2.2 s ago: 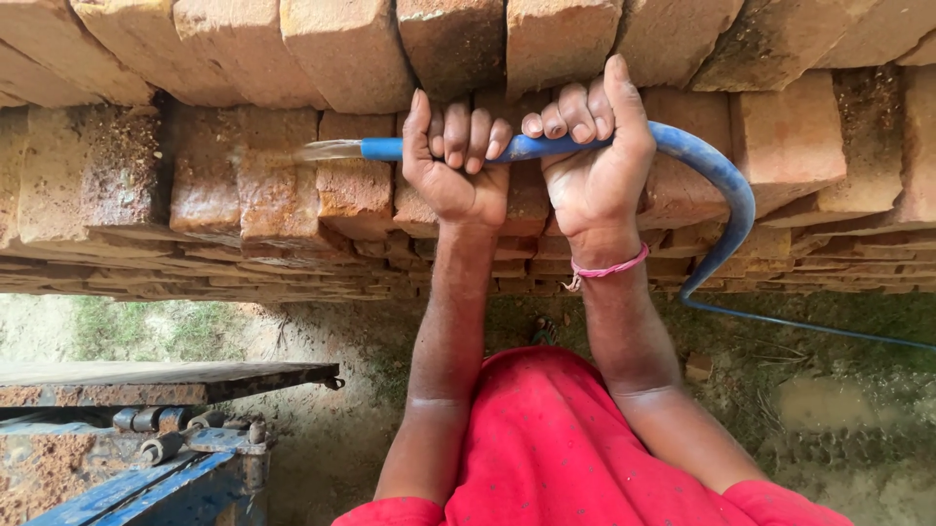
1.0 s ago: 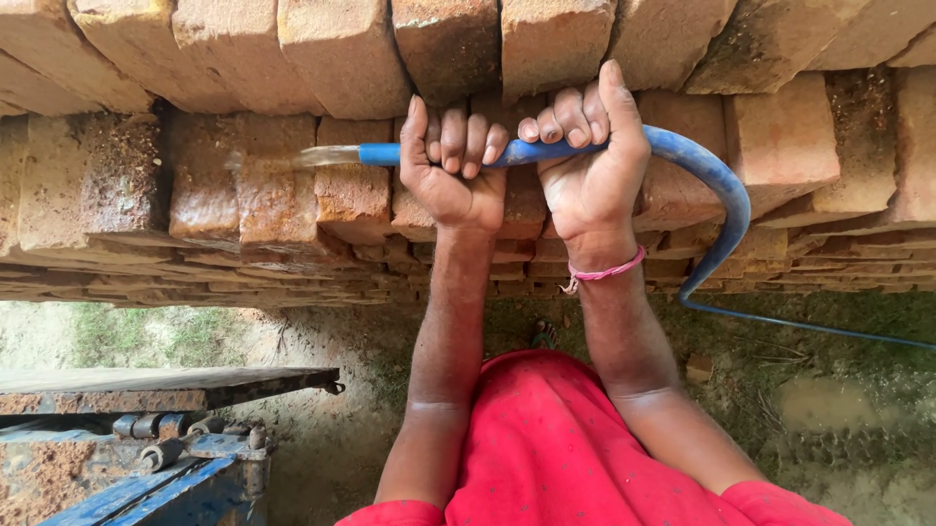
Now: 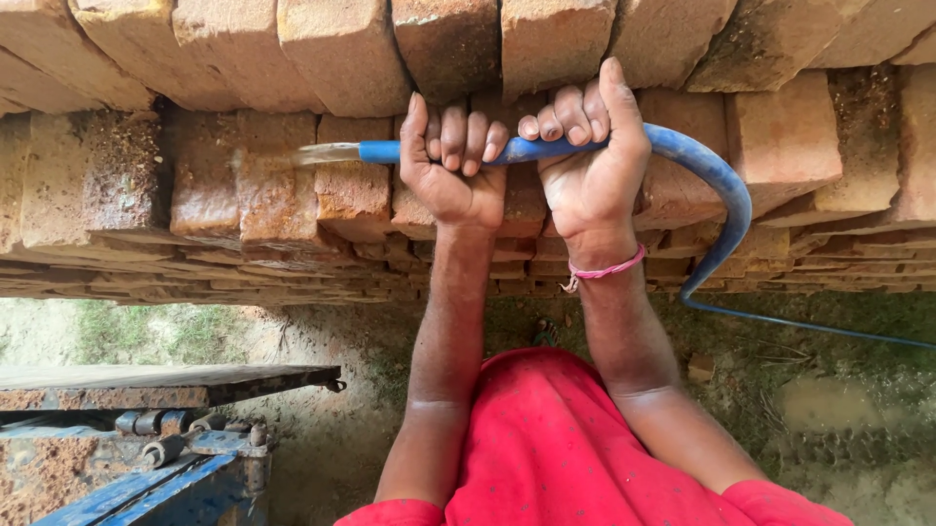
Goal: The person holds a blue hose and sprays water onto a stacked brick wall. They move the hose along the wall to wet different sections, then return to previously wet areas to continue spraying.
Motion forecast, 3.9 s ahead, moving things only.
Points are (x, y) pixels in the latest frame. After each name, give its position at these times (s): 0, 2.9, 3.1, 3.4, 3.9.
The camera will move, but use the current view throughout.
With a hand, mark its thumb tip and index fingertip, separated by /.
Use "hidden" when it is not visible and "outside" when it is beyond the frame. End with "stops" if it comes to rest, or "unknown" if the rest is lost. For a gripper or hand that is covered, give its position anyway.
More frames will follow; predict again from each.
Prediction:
blue hose: (521, 149) (546, 84) (532, 99) (528, 112) (560, 150)
right hand: (625, 65)/(607, 131) (654, 23)/(647, 70) (642, 24)/(632, 79) (641, 22)/(628, 91) (714, 93)/(661, 151)

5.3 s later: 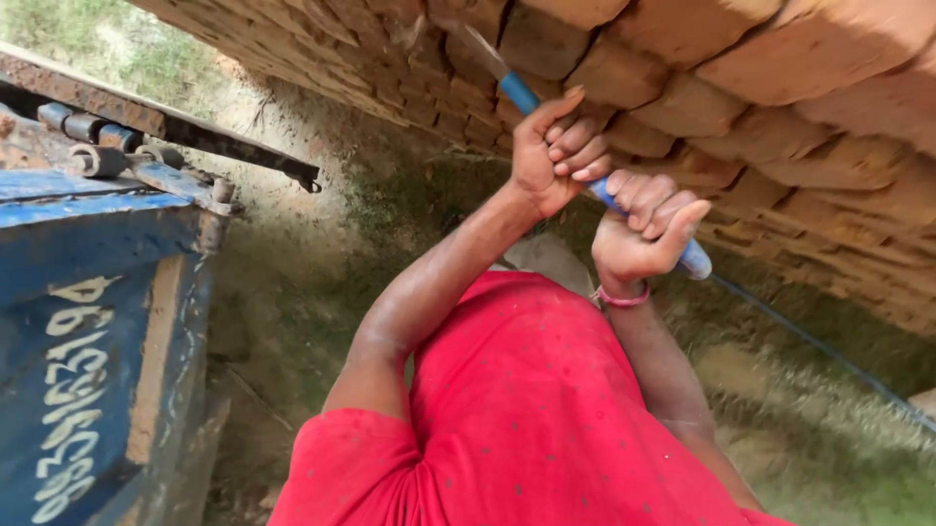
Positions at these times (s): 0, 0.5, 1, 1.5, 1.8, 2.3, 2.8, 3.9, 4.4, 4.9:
blue hose: (603, 190) (581, 204) (575, 207) (571, 218) (570, 221) (556, 215) (546, 217) (543, 193) (545, 198) (514, 174)
left hand: (573, 85)/(543, 137) (573, 100)/(536, 143) (569, 114)/(535, 151) (570, 129)/(537, 163) (573, 131)/(538, 164) (573, 130)/(533, 157) (566, 134)/(528, 159) (567, 100)/(528, 127) (572, 103)/(530, 136) (564, 87)/(522, 116)
right hand: (713, 206)/(660, 221) (687, 237)/(635, 247) (675, 234)/(629, 250) (665, 245)/(621, 258) (663, 249)/(619, 259) (633, 242)/(593, 255) (610, 248)/(580, 259) (594, 243)/(564, 248) (560, 264)/(547, 265) (516, 233)/(509, 241)

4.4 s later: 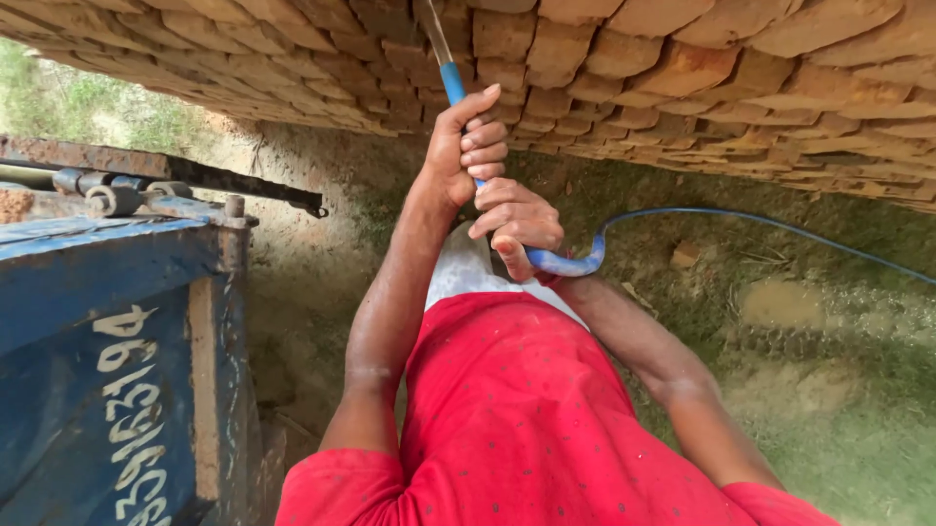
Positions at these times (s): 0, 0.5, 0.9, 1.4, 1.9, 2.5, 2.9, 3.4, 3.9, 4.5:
blue hose: (481, 183) (444, 169) (421, 153) (428, 151) (436, 157) (417, 157) (420, 161) (381, 144) (374, 141) (374, 150)
left hand: (487, 86)/(459, 129) (474, 73)/(445, 113) (461, 65)/(434, 102) (470, 73)/(443, 103) (483, 83)/(453, 112) (463, 88)/(435, 115) (464, 93)/(438, 119) (419, 72)/(392, 103) (413, 68)/(389, 97) (408, 84)/(386, 109)
right hand: (497, 240)/(497, 245) (444, 221)/(451, 232) (412, 205)/(422, 211) (414, 193)/(427, 206) (416, 195)/(431, 209) (392, 187)/(413, 204) (394, 185)/(412, 205) (352, 175)/(373, 192) (336, 169)/(361, 187) (338, 173)/(362, 189)

